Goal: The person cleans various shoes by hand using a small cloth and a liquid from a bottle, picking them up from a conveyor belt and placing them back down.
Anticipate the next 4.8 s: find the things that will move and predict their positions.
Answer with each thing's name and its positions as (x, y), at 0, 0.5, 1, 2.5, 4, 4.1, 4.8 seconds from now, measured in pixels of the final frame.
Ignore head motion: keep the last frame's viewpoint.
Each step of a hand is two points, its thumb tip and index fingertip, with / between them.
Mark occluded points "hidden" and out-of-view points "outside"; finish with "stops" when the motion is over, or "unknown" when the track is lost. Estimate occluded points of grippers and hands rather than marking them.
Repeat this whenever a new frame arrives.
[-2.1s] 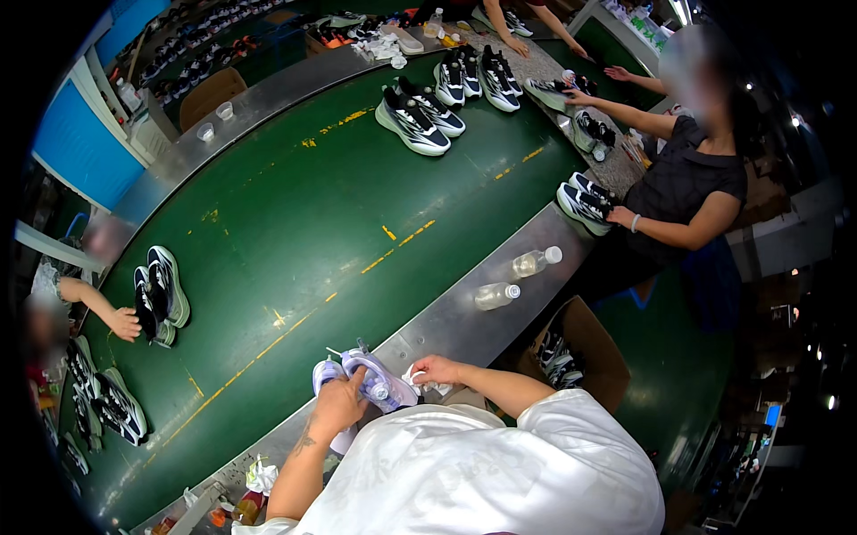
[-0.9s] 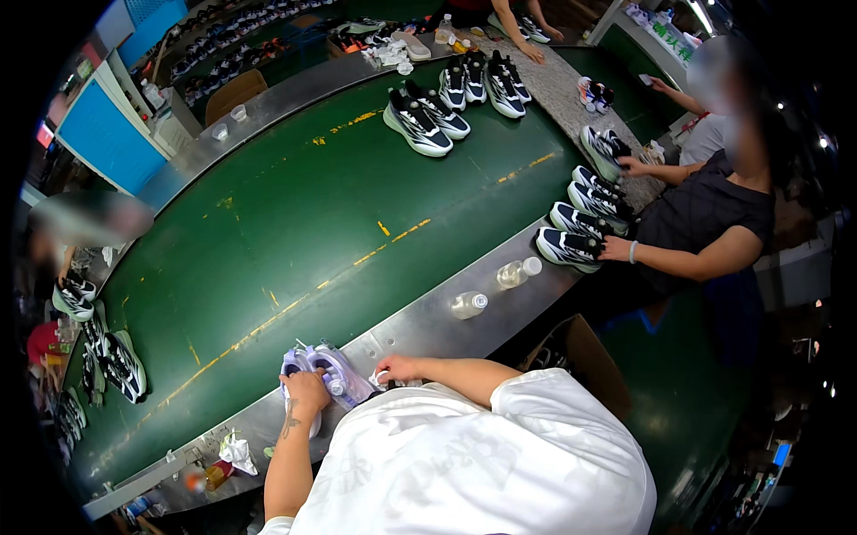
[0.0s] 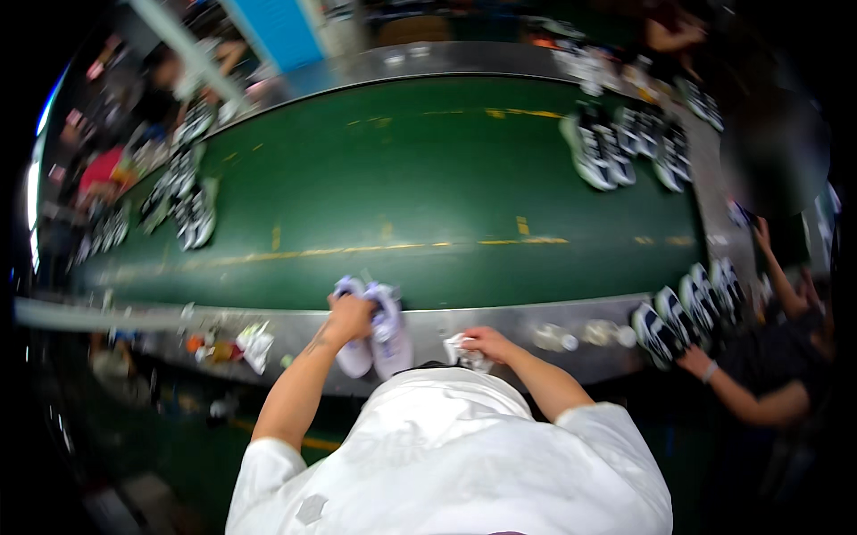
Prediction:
lavender sneaker: (351, 334) (348, 174) (391, 128) stops
lavender sneaker: (388, 332) (390, 200) (416, 144) stops
small white cloth: (462, 350) (466, 351) (468, 352) (371, 343) (410, 356) (413, 353) (411, 345)
navy and green sneaker: hidden (195, 211) (195, 211) (193, 209) (243, 222) (243, 226) (320, 327)
navy and green sneaker: hidden (176, 221) (176, 221) (172, 216) (216, 234) (215, 242) (286, 344)
left hand: (366, 322)/(370, 314) (374, 191)/(375, 181) (403, 259)/(402, 250) (203, 239)/(201, 233) (227, 204)/(235, 196) (227, 207)/(235, 199) (308, 320)/(311, 313)
right hand: (461, 346)/(459, 346) (473, 351)/(470, 348) (472, 351)/(470, 349) (365, 344)/(365, 343) (349, 354)/(351, 350) (349, 353)/(350, 349) (370, 348)/(374, 345)

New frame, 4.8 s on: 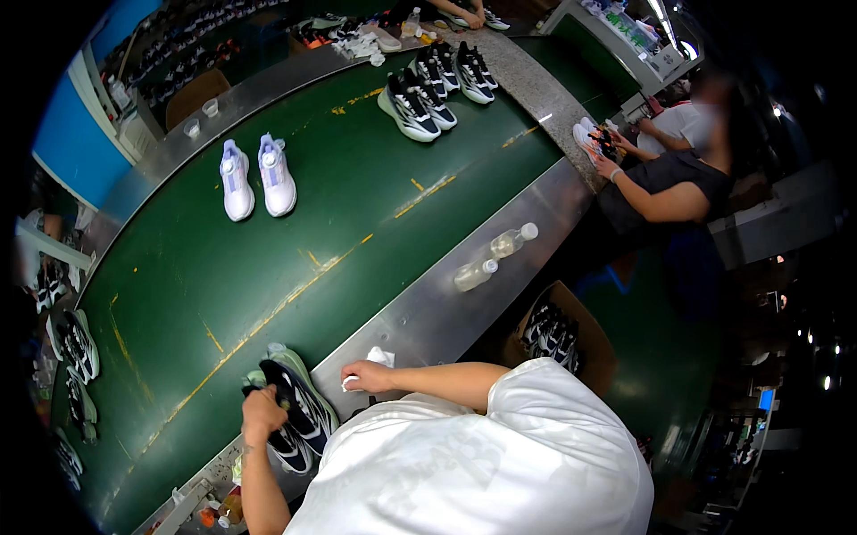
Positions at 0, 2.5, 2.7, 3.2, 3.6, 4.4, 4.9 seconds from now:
small white cloth: (375, 360) (363, 325) (329, 322) (332, 349) (319, 295) (378, 382) (402, 410)
navy and green sneaker: (303, 395) (323, 414) (327, 410) (335, 400) (351, 393) (333, 402) (330, 407)
navy and green sneaker: (283, 439) (305, 442) stops
left hand: (277, 407)/(273, 399) (330, 424)/(313, 396) (341, 424)/(324, 396) (348, 414)/(331, 396) (357, 413)/(335, 392) (328, 412)/(316, 388) (310, 406)/(308, 389)
right hand: (346, 390)/(346, 385) (361, 327)/(355, 322) (323, 328)/(314, 326) (327, 345)/(316, 345) (314, 307)/(304, 302) (381, 383)/(371, 384) (409, 407)/(400, 408)

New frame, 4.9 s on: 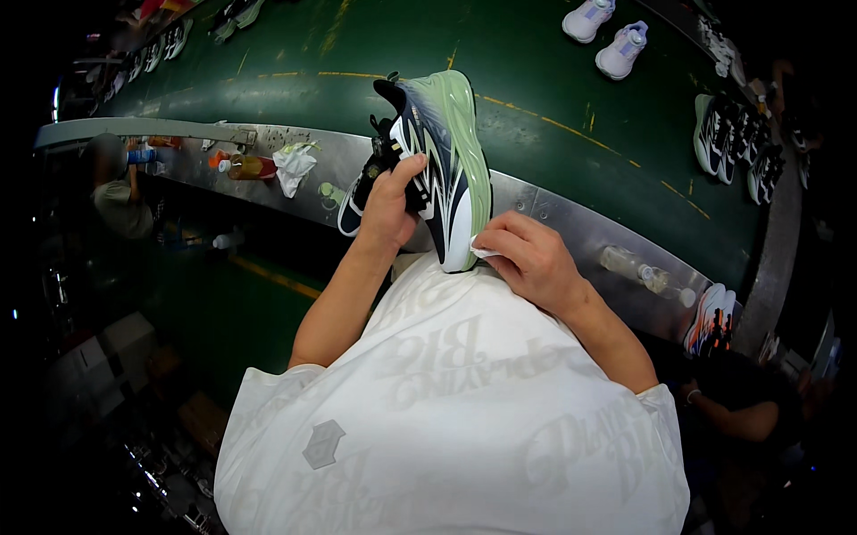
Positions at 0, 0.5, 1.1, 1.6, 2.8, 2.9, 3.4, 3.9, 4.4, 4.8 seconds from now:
small white cloth: (482, 250) (498, 236) (485, 258) (509, 228) (507, 233) (502, 235) (537, 210) (508, 51) (508, 70) (465, 144)
navy and green sneaker: (443, 167) (459, 170) (501, 160) (520, 171) stops
navy and green sneaker: (360, 198) (360, 198) (360, 198) (360, 198) (439, 213) (431, 209) (457, 144) (478, 154) (485, 165) (467, 123)
left hand: (420, 158)/(436, 149) (427, 155)/(441, 146) (429, 148)/(438, 139) (468, 200)/(456, 179) (407, 238)/(423, 192) (400, 228)/(414, 185) (442, 236)/(403, 132) (458, 265)/(431, 142) (462, 265)/(449, 145) (453, 243)/(429, 132)
right hand: (487, 257)/(484, 246) (501, 245)/(499, 232) (495, 258)/(495, 247) (506, 237)/(507, 224) (503, 242)/(503, 229) (504, 243)/(502, 232) (533, 214)/(531, 201) (498, 64)/(501, 43) (497, 86)/(493, 65) (465, 151)/(459, 140)

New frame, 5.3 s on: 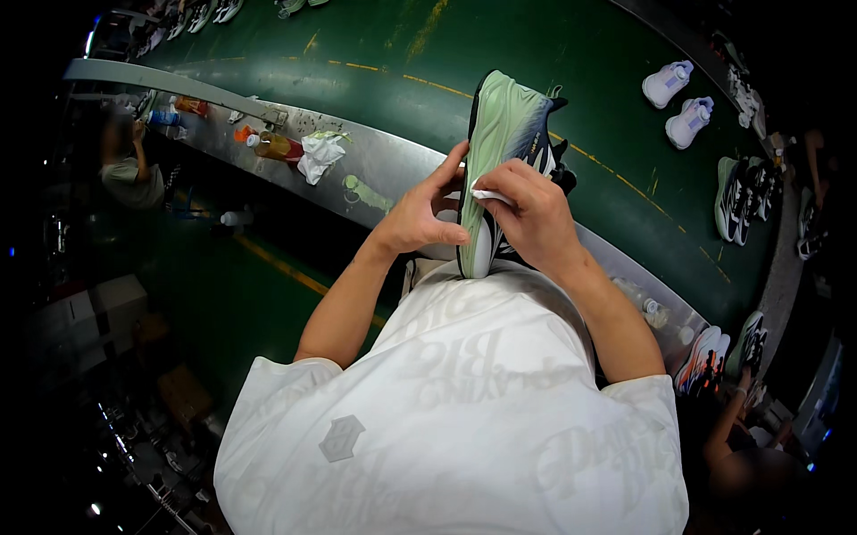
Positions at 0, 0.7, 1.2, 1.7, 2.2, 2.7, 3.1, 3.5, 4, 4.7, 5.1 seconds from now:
small white cloth: (489, 195) (469, 250) (467, 254) (525, 195) (539, 208) (538, 211) (544, 236) (512, 239) (510, 233) (536, 246) (536, 248)
navy and green sneaker: (548, 199) (548, 199) (548, 199) (548, 199) (548, 199) (548, 199) (548, 199) (514, 196) (502, 196) (513, 198) (507, 193)
navy and green sneaker: (503, 150) (484, 164) (479, 168) (476, 168) (484, 165) (462, 190) (452, 188) (464, 189) (446, 195) (461, 197) (457, 193)
left hand: (471, 235)/(466, 143) (468, 157)/(462, 143) (457, 158)/(457, 143) (450, 163)/(457, 146) (438, 154)/(460, 150) (423, 187)/(441, 187) (423, 180)/(431, 163) (437, 191)/(458, 156) (447, 183)/(462, 148) (460, 195)/(480, 167) (466, 191)/(473, 180)
right hand: (485, 200)/(485, 188) (475, 253)/(468, 245) (477, 254)/(466, 246) (473, 256)/(466, 247) (467, 262)/(467, 255) (567, 223)/(570, 217) (552, 231)/(554, 226) (508, 231)/(502, 220) (507, 237)/(508, 229) (535, 231)/(534, 227) (538, 236)/(538, 232)

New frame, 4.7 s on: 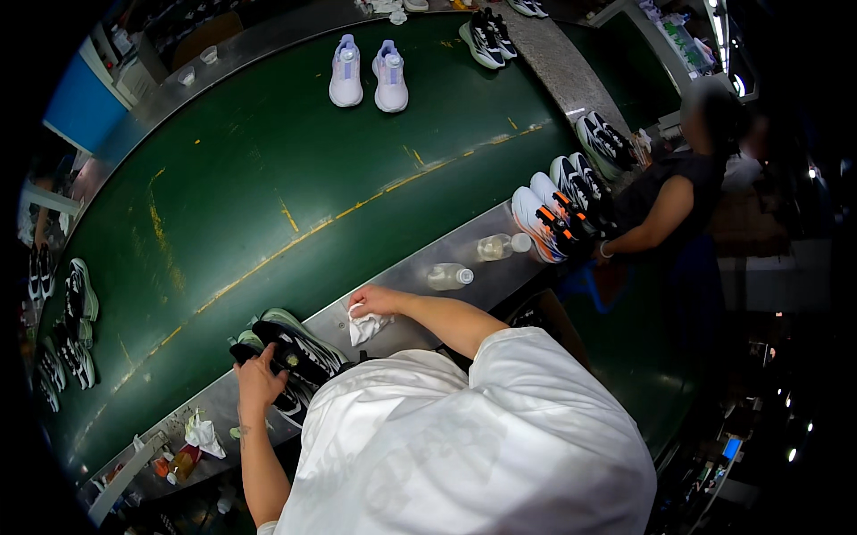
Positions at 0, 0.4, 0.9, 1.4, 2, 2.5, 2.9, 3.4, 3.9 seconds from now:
navy and green sneaker: (303, 348) (299, 344) (255, 206) (274, 130) (274, 130) (274, 130) (274, 130) (299, 117) (273, 119)
navy and green sneaker: (281, 388) (278, 387) (198, 212) (179, 167) (179, 167) (186, 158) (192, 161) (238, 134) (238, 134)
left hand: (284, 376)/(270, 344) (283, 369)/(280, 352) (243, 225)/(242, 219) (269, 240)/(263, 233) (303, 330)/(296, 322) (223, 191)/(191, 196) (205, 197)/(187, 199) (284, 155)/(256, 148) (269, 159)/(288, 161)
right hand: (352, 318)/(350, 314) (358, 318)/(356, 314) (372, 315)/(368, 312) (374, 315)/(371, 314) (366, 314)/(364, 313) (366, 324)/(364, 322) (366, 330)/(364, 331) (362, 328)/(359, 324) (360, 330)/(358, 327)

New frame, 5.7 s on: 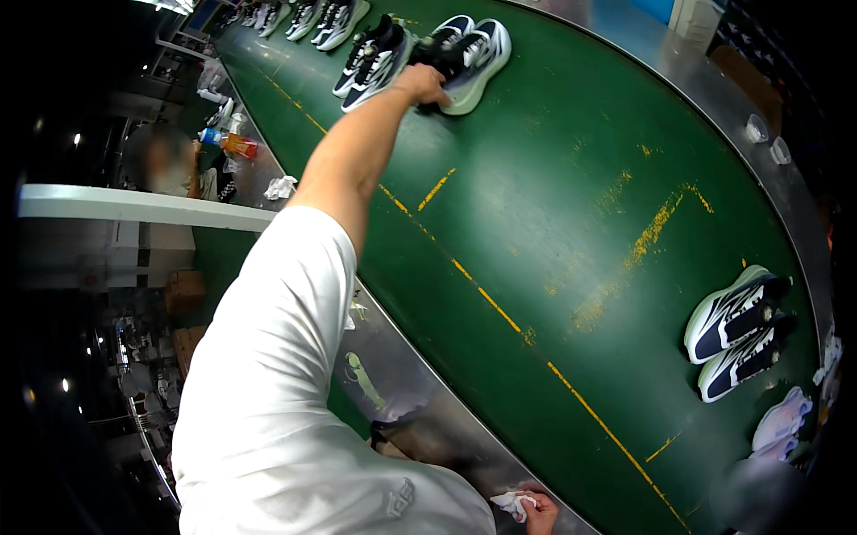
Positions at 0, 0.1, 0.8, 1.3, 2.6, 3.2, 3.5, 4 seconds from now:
small white cloth: (513, 503) (512, 502) (520, 481) (520, 464) outside outside outside (416, 532)
navy and green sneaker: (477, 64) (477, 66) (470, 418) (450, 455) outside (425, 534) (419, 523) (419, 497)
navy and green sneaker: (442, 40) (438, 43) (434, 368) (414, 407) (397, 441) stops
left hand: (450, 104)/(443, 80) (458, 109)/(447, 91) (425, 428)/(425, 412) (419, 462)/(402, 445) (398, 526)/(396, 515) (399, 521)/(407, 510) (401, 512)/(417, 502) (418, 490)/(431, 481)
right hand: (522, 502)/(524, 493) (520, 501)/(521, 491) (531, 475)/(534, 471) (532, 461)/(534, 456) outside outside (423, 531)/(424, 532) (412, 530)/(413, 528)

